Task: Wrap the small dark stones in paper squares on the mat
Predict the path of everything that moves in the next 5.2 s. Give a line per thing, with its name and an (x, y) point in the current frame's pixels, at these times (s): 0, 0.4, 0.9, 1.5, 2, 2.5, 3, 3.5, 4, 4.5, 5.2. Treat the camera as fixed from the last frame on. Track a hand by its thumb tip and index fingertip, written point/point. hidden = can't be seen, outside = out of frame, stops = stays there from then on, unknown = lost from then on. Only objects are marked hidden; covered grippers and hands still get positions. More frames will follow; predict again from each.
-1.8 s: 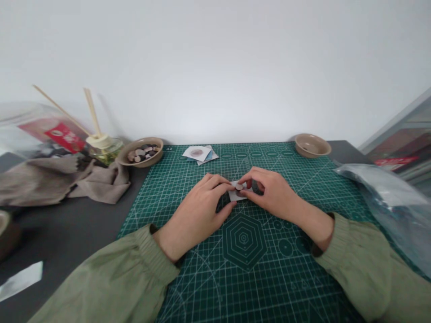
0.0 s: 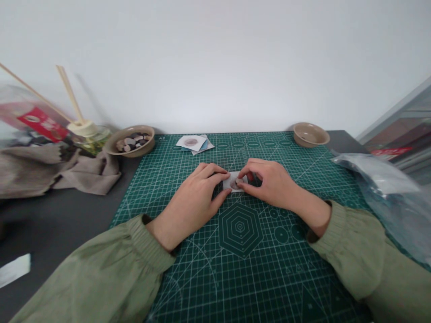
small dark stone: (239, 181) (238, 184) (245, 163) (256, 152) (253, 152) (253, 152) (239, 172) (235, 180) (239, 183) stops
smudged white paper square: (232, 182) (233, 182) (236, 180) (229, 178) (198, 136) (210, 149) (220, 172) stops
left hand: (228, 189)/(233, 179) (228, 189)/(234, 180) (227, 180)/(230, 170) (209, 184)/(224, 185) (195, 135)/(188, 133) (207, 148)/(204, 147) (238, 185)/(236, 164) (230, 187)/(237, 179) stops
right hand: (239, 184)/(241, 181) (239, 187)/(239, 183) (246, 166)/(246, 164) (256, 153)/(256, 152) (254, 154)/(251, 154) (254, 154)/(253, 154) (244, 182)/(242, 170) (240, 190)/(239, 175) (243, 192)/(244, 180) (246, 190)/(242, 178) (244, 192)/(241, 177)

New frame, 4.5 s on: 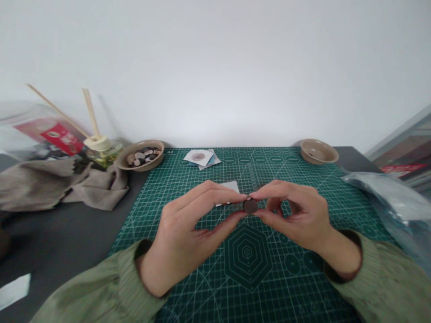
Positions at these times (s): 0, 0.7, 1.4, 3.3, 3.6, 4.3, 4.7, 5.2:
small dark stone: (250, 205) (249, 205) (251, 199) (257, 177) stops
crumpled taupe cloth: (98, 188) (98, 188) (98, 188) (89, 190) (73, 193) (47, 189) (53, 179) (74, 178)
left hand: (243, 213)/(247, 203) (241, 213)/(247, 203) (237, 207)/(242, 188) (102, 209)/(99, 192) (83, 208)/(69, 201) outside outside outside
right hand: (256, 214)/(253, 201) (255, 216)/(252, 201) (255, 207)/(253, 194) (259, 185)/(258, 175) (258, 185)/(257, 175) stops

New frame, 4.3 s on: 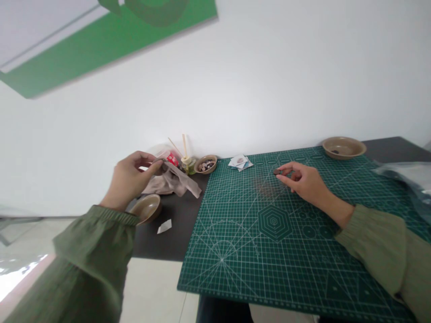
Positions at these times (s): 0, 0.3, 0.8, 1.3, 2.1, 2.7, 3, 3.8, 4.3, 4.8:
small dark stone: (277, 171) (277, 172) (276, 172) (276, 172) (281, 166) (289, 159) (288, 160) (279, 169) (273, 193) (283, 199)
brown cloth with a hole: (158, 185) (158, 185) (158, 185) (157, 184) (181, 143) (273, 198) (276, 195) (250, 207) (262, 214) (273, 221)
left hand: (164, 163)/(157, 163) (160, 162)/(153, 161) (151, 178)/(149, 173) (155, 181)/(153, 176) (164, 131)/(158, 120) (263, 217)/(267, 198) (262, 197)/(263, 197) (240, 204)/(244, 190) (248, 250)/(258, 230) (263, 214)/(269, 197)
right hand: (277, 176)/(278, 171) (277, 177)/(278, 171) (276, 177)/(278, 172) (276, 177)/(278, 172) (281, 171)/(282, 166) (288, 163)/(289, 161) (288, 162)/(289, 161) (279, 173)/(281, 170) (277, 199)/(273, 193) (286, 206)/(285, 198)

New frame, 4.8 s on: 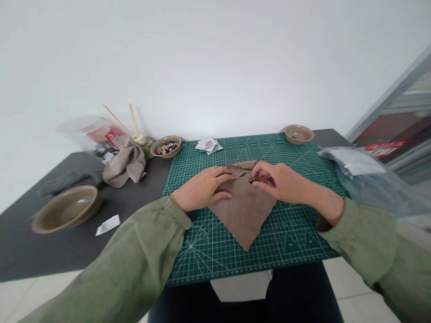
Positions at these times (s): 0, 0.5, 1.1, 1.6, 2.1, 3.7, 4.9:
small dark stone: (252, 179) (257, 153) (246, 175) (246, 179) stops
brown cloth with a hole: (242, 201) (247, 189) (251, 188) (243, 184) stops
crumpled taupe cloth: (125, 161) (125, 161) (125, 161) (125, 161) (125, 161) hidden (154, 165)
left hand: (233, 196)/(238, 180) (239, 192)/(242, 176) (242, 189)/(243, 167) (240, 187)/(240, 167) (242, 190)/(239, 168) unknown
right hand: (255, 186)/(254, 179) (260, 158)/(259, 153) (249, 177)/(245, 177) (251, 180)/(245, 179) (247, 182)/(247, 179) stops

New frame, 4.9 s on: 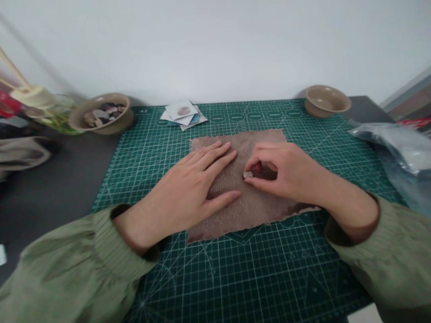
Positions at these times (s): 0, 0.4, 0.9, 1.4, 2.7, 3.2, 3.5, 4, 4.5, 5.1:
small dark stone: (248, 175) (245, 175) (238, 172) (239, 169) (241, 168) (240, 173) (237, 173) (253, 168) (239, 167) (238, 165)
left hand: (240, 197)/(241, 153) (236, 196)/(241, 154) (240, 197)/(241, 156) (237, 189)/(240, 153) (235, 191)/(240, 155) (234, 190)/(238, 155) (233, 190)/(237, 155) (234, 191)/(237, 154) (234, 190)/(238, 155) (237, 194)/(235, 155)
right hand: (247, 180)/(249, 174) (244, 178)/(244, 174) (241, 175)/(242, 173) (240, 173)/(241, 169) (242, 172)/(244, 169) (240, 177)/(242, 172) (239, 177)/(241, 173) (252, 172)/(253, 167) (239, 172)/(241, 168) (237, 168)/(240, 164)

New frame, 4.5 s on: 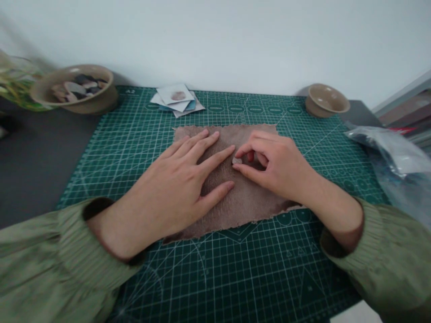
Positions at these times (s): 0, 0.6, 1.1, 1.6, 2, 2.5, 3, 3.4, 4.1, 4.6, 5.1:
small dark stone: (237, 161) (236, 159) (287, 96) (262, 122) (250, 137) (255, 130) (258, 128) (256, 131) (256, 134) (253, 139) (266, 142)
brown cloth with a hole: (234, 185) (234, 185) (250, 162) (210, 187) (221, 171) (226, 193) (245, 211) (244, 219) (228, 210) (225, 215) (228, 211)
left hand: (230, 186)/(237, 148) (234, 191)/(234, 149) (237, 199)/(228, 200) (188, 139)/(193, 125) (182, 217)/(206, 203) (201, 179)/(207, 164) (222, 183)/(230, 159) (200, 179)/(192, 189) (187, 168)/(183, 143) (177, 184)/(181, 154) (188, 221)/(208, 180)
right hand: (237, 167)/(239, 162) (236, 163)/(239, 158) (293, 89)/(281, 102) (263, 122)/(259, 125) (253, 144)/(251, 140) (258, 134)/(257, 130) (263, 131)/(262, 128) (261, 135)/(260, 133) (258, 138)/(258, 138) (254, 145)/(255, 145) (268, 148)/(266, 148)

